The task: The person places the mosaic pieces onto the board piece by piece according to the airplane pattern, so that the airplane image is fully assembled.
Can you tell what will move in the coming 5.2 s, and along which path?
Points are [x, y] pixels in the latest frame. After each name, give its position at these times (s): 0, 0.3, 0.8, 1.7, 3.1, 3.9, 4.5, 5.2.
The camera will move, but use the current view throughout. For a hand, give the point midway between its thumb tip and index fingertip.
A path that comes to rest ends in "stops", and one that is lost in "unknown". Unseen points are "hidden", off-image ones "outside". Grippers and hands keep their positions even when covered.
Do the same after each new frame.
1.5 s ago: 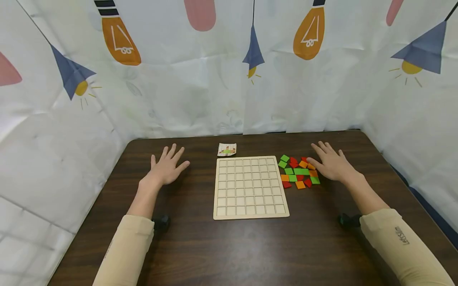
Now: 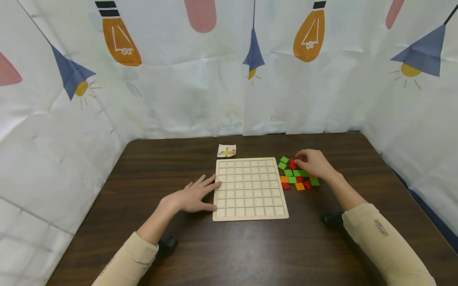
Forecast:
red quarter-circle tile: [292, 162] [292, 163] [293, 161] [292, 159] [282, 165] [274, 172] [272, 175] [272, 176]
right hand: [289, 160] [288, 160] [289, 160] [287, 161] [275, 168] [267, 177] [266, 178] [270, 176]

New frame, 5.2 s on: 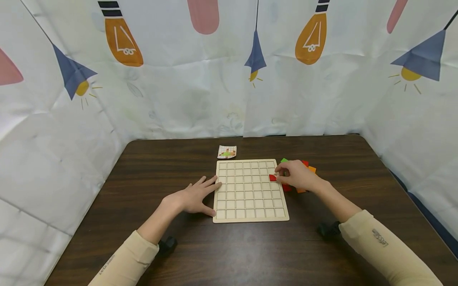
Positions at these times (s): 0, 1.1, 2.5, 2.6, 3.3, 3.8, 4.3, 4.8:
orange square tile: [312, 169] [312, 169] [314, 165] [312, 165] [300, 168] [292, 171] [284, 175] [278, 181]
right hand: [270, 178] [308, 169] [311, 167] [309, 166] [296, 170] [288, 174] [282, 177] [275, 183]

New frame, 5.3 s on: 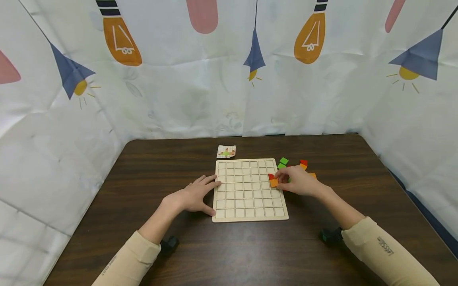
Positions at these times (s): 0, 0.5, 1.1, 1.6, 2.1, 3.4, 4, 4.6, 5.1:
right hand: [270, 186] [270, 187] [273, 184] [280, 186] [281, 189] [282, 194] [282, 193] stops

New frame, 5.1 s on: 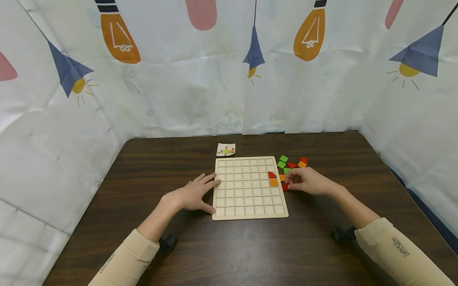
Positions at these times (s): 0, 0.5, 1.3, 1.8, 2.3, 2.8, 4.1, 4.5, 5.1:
red quarter-circle tile: [286, 187] [284, 185] [276, 190] stops
orange square tile: [283, 178] [283, 178] [283, 178] [283, 178] [283, 178] [283, 178] [283, 174] [281, 174] [272, 178]
right hand: [282, 188] [280, 185] [271, 190] [271, 191] [273, 188] [279, 180] [278, 178] [275, 177] [267, 181]

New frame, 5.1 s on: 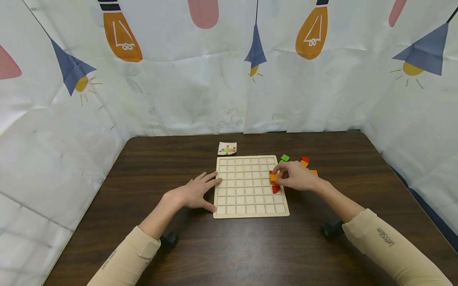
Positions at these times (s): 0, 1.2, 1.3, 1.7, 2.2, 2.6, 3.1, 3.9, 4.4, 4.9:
right hand: [268, 180] [261, 184] [261, 184] [263, 183] [279, 175] [295, 169] [307, 170] [311, 173] [310, 174] [309, 170]

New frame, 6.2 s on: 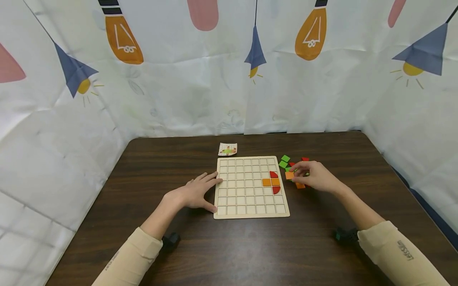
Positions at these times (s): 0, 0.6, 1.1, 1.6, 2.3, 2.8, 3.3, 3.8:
orange square tile: [290, 176] [281, 182] [275, 186] [270, 190] stops
right hand: [286, 178] [276, 185] [270, 189] [265, 193] [262, 194] [270, 191] [286, 177] [298, 171]

